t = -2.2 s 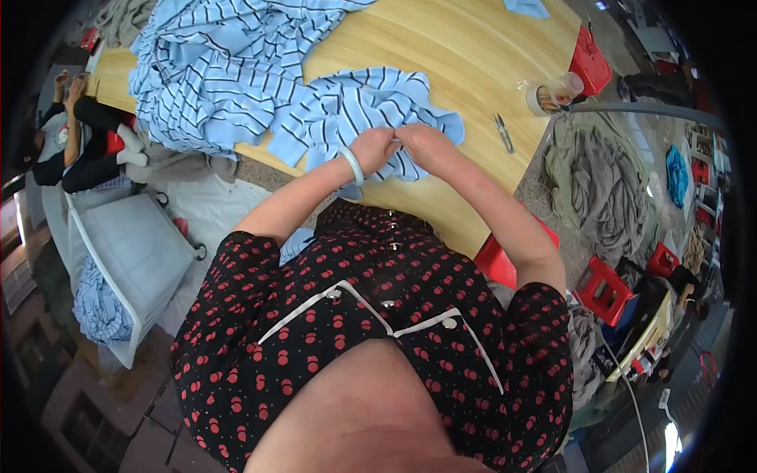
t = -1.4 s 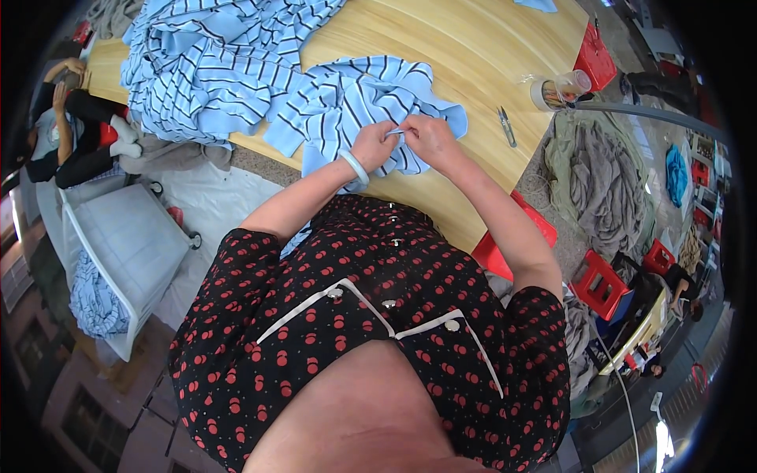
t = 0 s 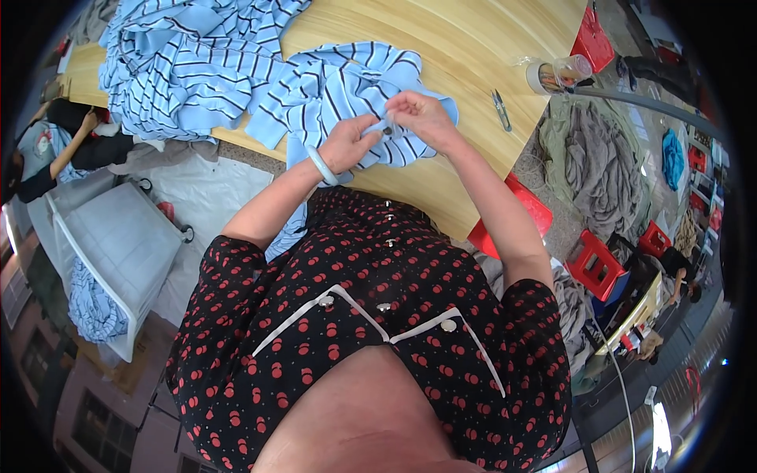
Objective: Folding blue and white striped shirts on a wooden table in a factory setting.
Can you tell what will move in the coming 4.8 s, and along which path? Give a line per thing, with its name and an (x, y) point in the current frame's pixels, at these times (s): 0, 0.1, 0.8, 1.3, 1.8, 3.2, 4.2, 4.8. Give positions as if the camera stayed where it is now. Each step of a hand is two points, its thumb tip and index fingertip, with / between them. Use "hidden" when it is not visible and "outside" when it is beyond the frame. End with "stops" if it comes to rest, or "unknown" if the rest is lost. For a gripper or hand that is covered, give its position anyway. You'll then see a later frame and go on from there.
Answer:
light blue striped shirt: (349, 92) (345, 96) (315, 164) (302, 274) (283, 281) (300, 295) hidden hidden
light blue striped shirt: hidden hidden hidden hidden hidden hidden outside (251, 31)
left hand: (377, 137)/(379, 134) (389, 144)/(388, 144) (236, 330)/(235, 317) (278, 410)/(276, 403) (263, 403)/(260, 399) (240, 355)/(242, 350) (159, 13)/(162, 23) (311, 108)/(309, 96)
right hand: (391, 123)/(387, 114) (395, 90)/(393, 76) (489, 56)/(456, 54) (340, 287)/(329, 251) (301, 206)/(291, 211) (379, 188)/(385, 188) (413, 161)/(422, 171) (415, 145)/(418, 156)

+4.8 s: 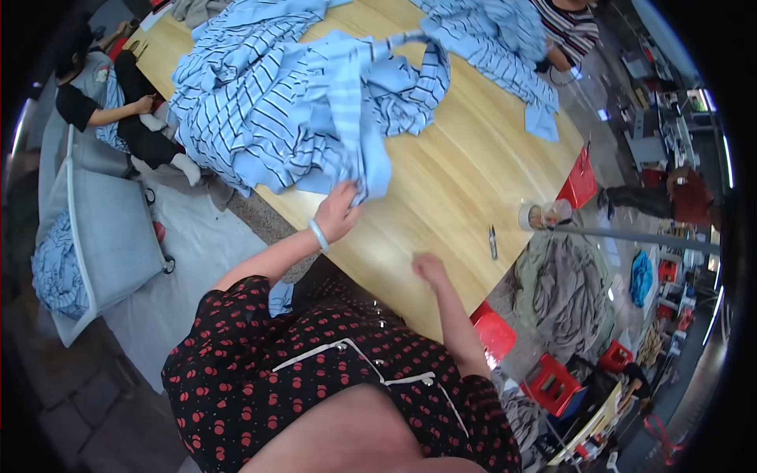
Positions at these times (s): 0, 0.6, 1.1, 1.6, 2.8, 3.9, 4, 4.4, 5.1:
light blue striped shirt: (408, 95) (407, 94) (397, 86) (463, 198) (516, 281) (419, 257) (420, 259) (425, 264) (471, 303)
light blue striped shirt: (337, 118) (334, 136) (339, 136) (330, 180) stops
left hand: (356, 205)/(357, 193) (362, 209)/(361, 188) (366, 187)/(359, 178) (377, 128)/(369, 100) (703, 179)/(690, 147) (436, 313)/(434, 306) (435, 328)/(433, 318) (440, 318)/(434, 303) (504, 292)/(497, 282)
right hand: (417, 259)/(417, 269) (401, 119)/(399, 127) (445, 80)/(438, 81) (566, 160)/(539, 139) (464, 267)/(470, 256) (471, 269)/(447, 266) (459, 276)/(444, 269) (443, 298)/(439, 286) (524, 318)/(519, 312)

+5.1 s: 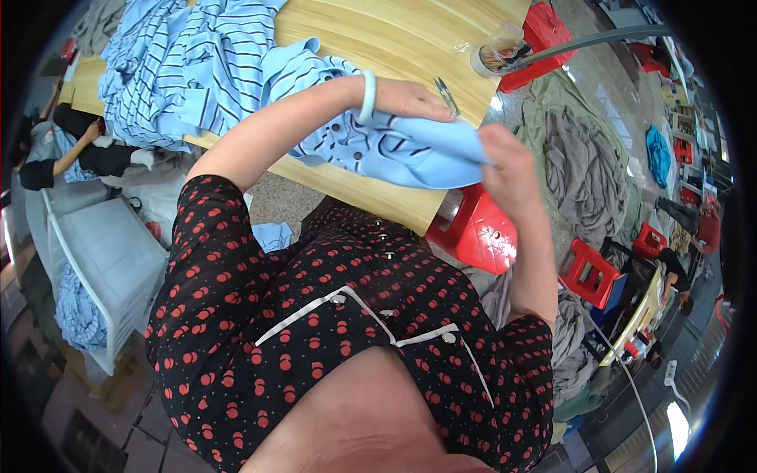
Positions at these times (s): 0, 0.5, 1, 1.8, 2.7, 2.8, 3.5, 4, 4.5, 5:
light blue striped shirt: (367, 136) (381, 111) (432, 116) (359, 136) (367, 130) (363, 134) (367, 136) (382, 135) stops
left hand: (445, 128)/(443, 126) outside unknown
right hand: (486, 154)/(472, 146) (504, 99)/(548, 32) (487, 55)/(468, 46) (366, 157)/(362, 141) (353, 174)/(351, 173) (354, 174)/(351, 171) (302, 192)/(302, 191) (343, 156)/(339, 151) (363, 176)/(358, 168) (375, 154)/(367, 147)

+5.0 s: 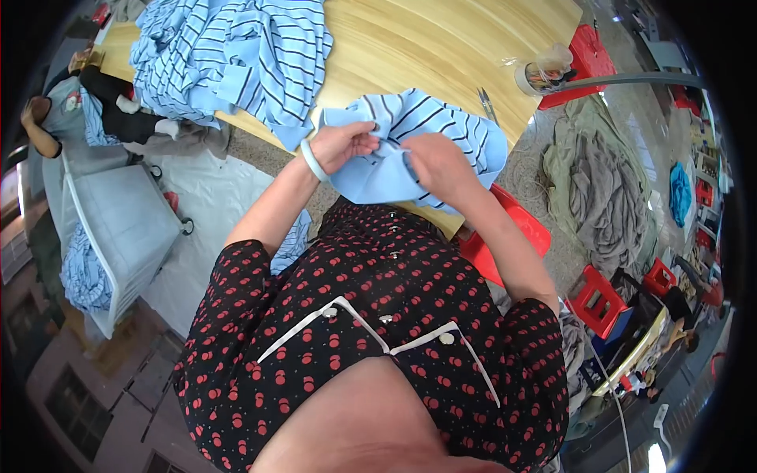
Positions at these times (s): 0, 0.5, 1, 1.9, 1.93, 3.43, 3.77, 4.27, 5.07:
left hand: (369, 125)/(375, 132) (387, 120)/(386, 124) (384, 129)/(386, 133) (380, 130)/(380, 129) (380, 130)/(381, 129) (375, 150)/(371, 150) (365, 131)/(359, 133) (352, 140)/(351, 143) (345, 141)/(346, 140)
right hand: (415, 156)/(408, 147) (402, 140)/(396, 135) (396, 138)/(393, 131) (399, 134)/(394, 129) (399, 135)/(394, 130) (381, 143)/(379, 141) (378, 135)/(375, 130) (367, 144)/(363, 138) (363, 143)/(358, 138)

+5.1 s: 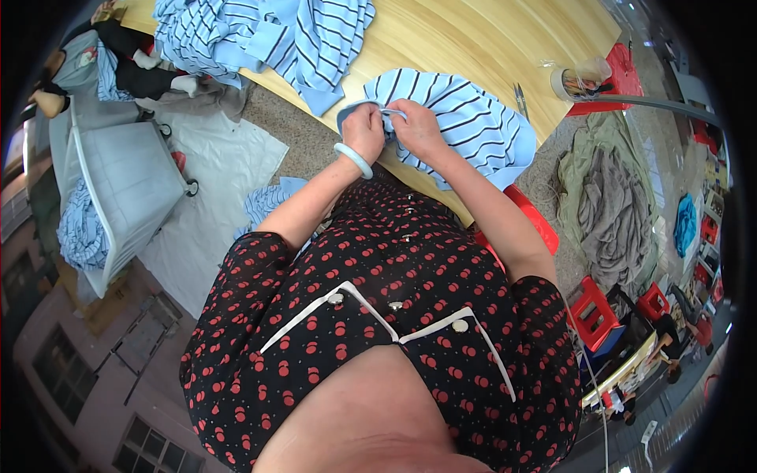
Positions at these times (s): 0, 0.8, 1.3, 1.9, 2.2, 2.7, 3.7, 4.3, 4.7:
light blue striped shirt: (452, 124) (453, 123) (435, 116) (429, 124) (424, 116) (437, 118) (429, 124) (436, 122) (457, 127)
left hand: (378, 112)/(378, 111) (364, 108)/(368, 112) (314, 48)/(320, 55) (376, 144)/(367, 123) (361, 124)/(359, 115) (242, 35)/(236, 27) (326, 90)/(328, 82) (370, 112)/(360, 109) (389, 113)/(375, 121)
right hand: (396, 116)/(391, 111) (381, 115)/(382, 111) (436, 161)/(443, 147) (477, 162)/(495, 172) (481, 168)/(491, 161) (562, 193)/(557, 175) (385, 100)/(386, 88) (379, 120)/(377, 118) (404, 123)/(400, 119)

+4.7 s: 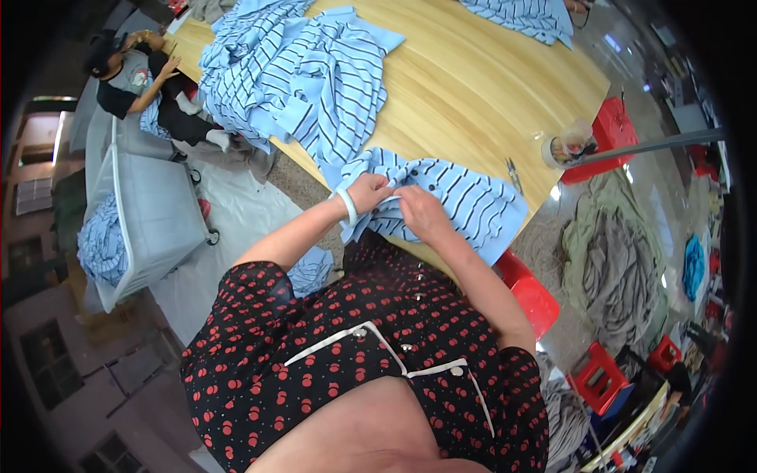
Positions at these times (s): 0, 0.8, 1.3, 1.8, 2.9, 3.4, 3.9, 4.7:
right hand: (402, 201)/(400, 197) (405, 206)/(400, 201) (399, 202)/(396, 195) (393, 189)/(391, 185) (395, 192)/(390, 188) (398, 192)/(393, 188) (398, 194)/(395, 189) (408, 199)/(404, 195)

